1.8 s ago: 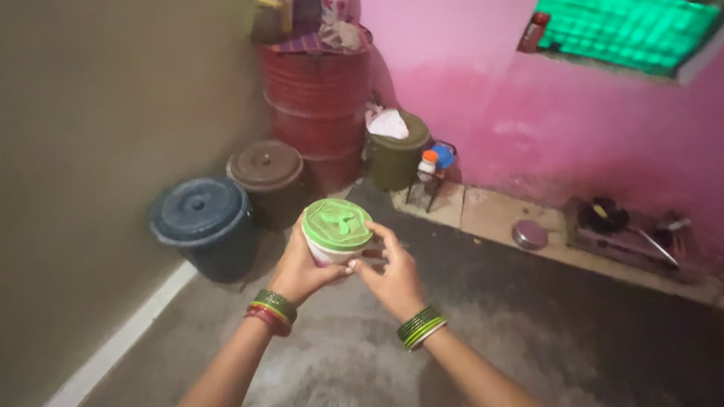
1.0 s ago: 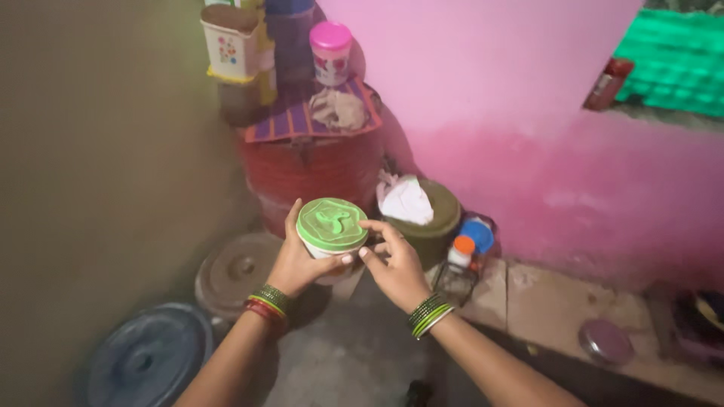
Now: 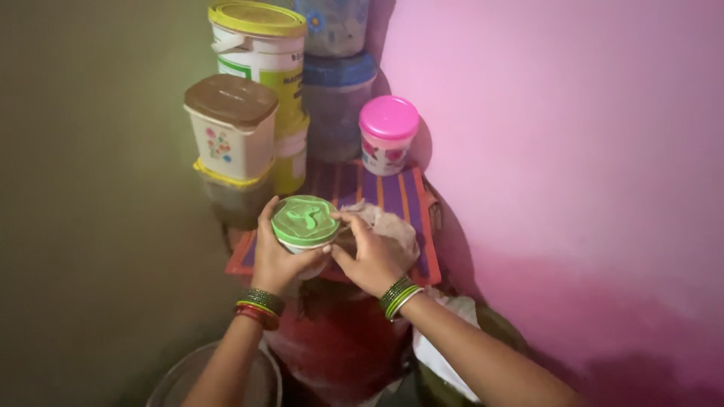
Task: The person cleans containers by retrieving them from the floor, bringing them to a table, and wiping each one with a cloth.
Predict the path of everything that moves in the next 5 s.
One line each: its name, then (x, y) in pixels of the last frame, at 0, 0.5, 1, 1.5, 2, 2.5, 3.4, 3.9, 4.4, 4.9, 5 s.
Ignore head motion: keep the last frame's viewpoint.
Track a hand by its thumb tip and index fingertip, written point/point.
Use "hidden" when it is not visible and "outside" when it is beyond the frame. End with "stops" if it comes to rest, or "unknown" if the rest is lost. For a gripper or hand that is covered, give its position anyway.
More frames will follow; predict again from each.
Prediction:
white floral container with green lid: (305, 230) (300, 205) (305, 207) (303, 199) (291, 172) (305, 151) (336, 163) (358, 153) (363, 156) (395, 113) (409, 99)
beige wiping cloth: (385, 230) (368, 217) (318, 200) (327, 199) (326, 160) (342, 159) (358, 184) (362, 233) (380, 206) stops
left hand: (327, 248)/(273, 197) (320, 217)/(274, 182) (336, 219)/(304, 172) (331, 213)/(281, 182) (312, 167)/(266, 156) (313, 143)/(269, 131) (335, 143)/(311, 136) (374, 161)/(330, 126) (383, 161)/(334, 130) (374, 100)/(361, 91) (373, 103)/(364, 99)
right hand: (332, 253)/(339, 220) (365, 212)/(354, 204) (324, 204)/(310, 189) (327, 198)/(311, 190) (328, 155)/(326, 144) (344, 170)/(347, 152) (365, 156)/(353, 177) (375, 183)/(350, 184) (378, 196)/(381, 160) (387, 140)/(418, 115) (398, 112)/(425, 95)

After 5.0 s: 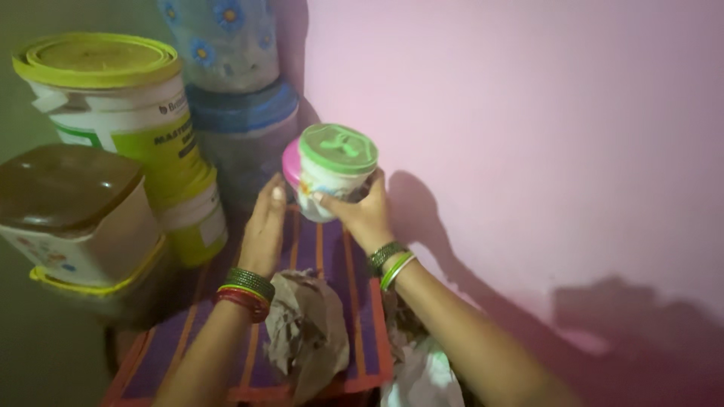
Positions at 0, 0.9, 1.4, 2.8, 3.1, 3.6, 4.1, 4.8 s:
white floral container with green lid: (334, 172) (326, 133) (322, 135) hidden hidden hidden hidden hidden
left hand: (277, 191)/(275, 175) (322, 192)/(305, 170) (322, 200)/(306, 170) outside unknown
right hand: (317, 196)/(357, 161) (315, 161)/(350, 124) (319, 178)/(367, 136) outside unknown

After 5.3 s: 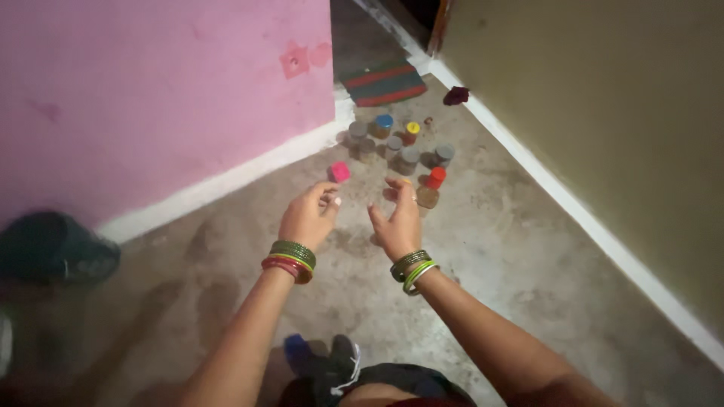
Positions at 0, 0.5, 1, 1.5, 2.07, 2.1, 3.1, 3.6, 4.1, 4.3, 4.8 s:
clear jar with grey lid: (358, 136) (358, 136) (358, 136) (358, 136) (358, 136) (358, 136) (351, 242) (354, 248) (402, 268) (420, 295) (490, 358)
left hand: (338, 201)/(335, 187) (283, 134)/(284, 121) (285, 95)/(290, 81) (304, 119)/(310, 108) (342, 165)/(346, 149) (345, 167)/(349, 151) (378, 213)/(387, 186) (380, 219)/(389, 191) (409, 233)/(432, 198) (412, 249)/(453, 219) (453, 292)/(514, 278)
right hand: (372, 208)/(392, 186) (323, 152)/(344, 133) (323, 120)/(346, 108) (315, 134)/(337, 128) (358, 164)/(376, 161) (360, 167)/(378, 164) (382, 206)/(393, 205) (389, 222)/(404, 220) (389, 230)/(426, 232) (395, 245)/(434, 257) (443, 275)/(475, 330)

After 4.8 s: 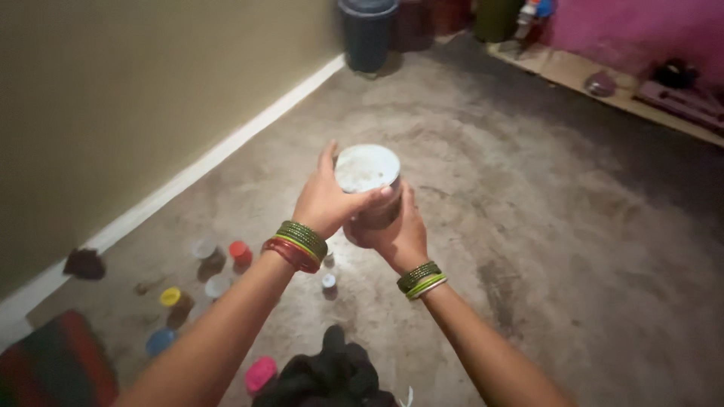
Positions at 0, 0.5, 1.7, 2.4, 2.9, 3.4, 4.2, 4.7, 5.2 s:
clear jar with grey lid: (368, 194) (397, 120) outside outside outside outside outside stops
left hand: (385, 196)/(329, 144) (419, 114)/(389, 78) outside outside outside outside outside outside outside
right hand: (348, 225)/(399, 178) (377, 148)/(417, 112) (486, 8)/outside outside outside outside outside outside outside

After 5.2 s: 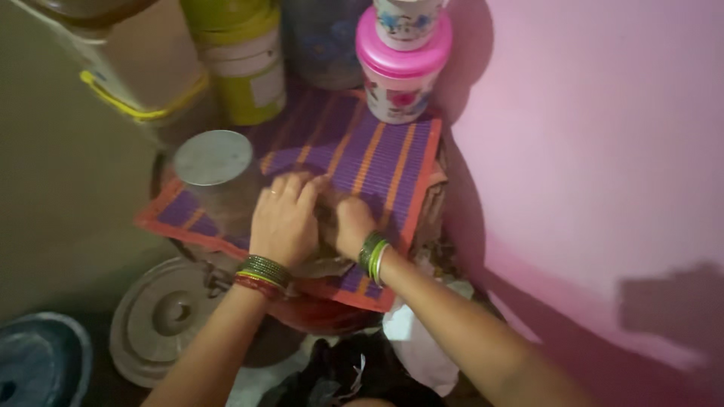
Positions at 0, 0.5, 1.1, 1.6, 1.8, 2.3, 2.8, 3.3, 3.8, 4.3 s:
beige wiping cloth: (325, 240) (217, 187) (233, 177) (236, 205) (240, 149) (281, 160) (299, 154) (324, 231) (315, 271) (310, 266)
clear jar with grey lid: (223, 181) (194, 182) (224, 183) (219, 173) (222, 150) (241, 135) (255, 159) (247, 150) (271, 135) (309, 137)
left hand: (309, 208)/(320, 178) (221, 201)/(173, 156) (259, 200)/(195, 143) (252, 181)/(171, 134) (243, 142)/(188, 107) (256, 116)/(199, 79) (278, 139)/(213, 102) (239, 119)/(218, 73) (303, 130)/(235, 71) (340, 152)/(285, 114)
right hand: (319, 215)/(314, 199) (221, 157)/(218, 138) (243, 142)/(240, 135) (273, 168)/(268, 153) (264, 157)/(281, 144) (302, 176)/(309, 170) (313, 148)/(325, 165) (323, 118)/(303, 128) (318, 201)/(314, 216) (314, 200)/(345, 153)

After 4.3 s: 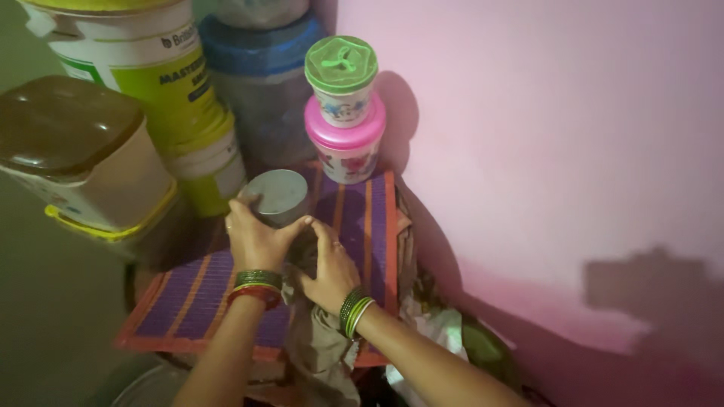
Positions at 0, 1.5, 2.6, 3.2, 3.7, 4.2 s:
left hand: (310, 219)/(252, 197) (105, 376)/(108, 346) unknown
right hand: (296, 269)/(316, 219) (162, 376)/(155, 317) unknown

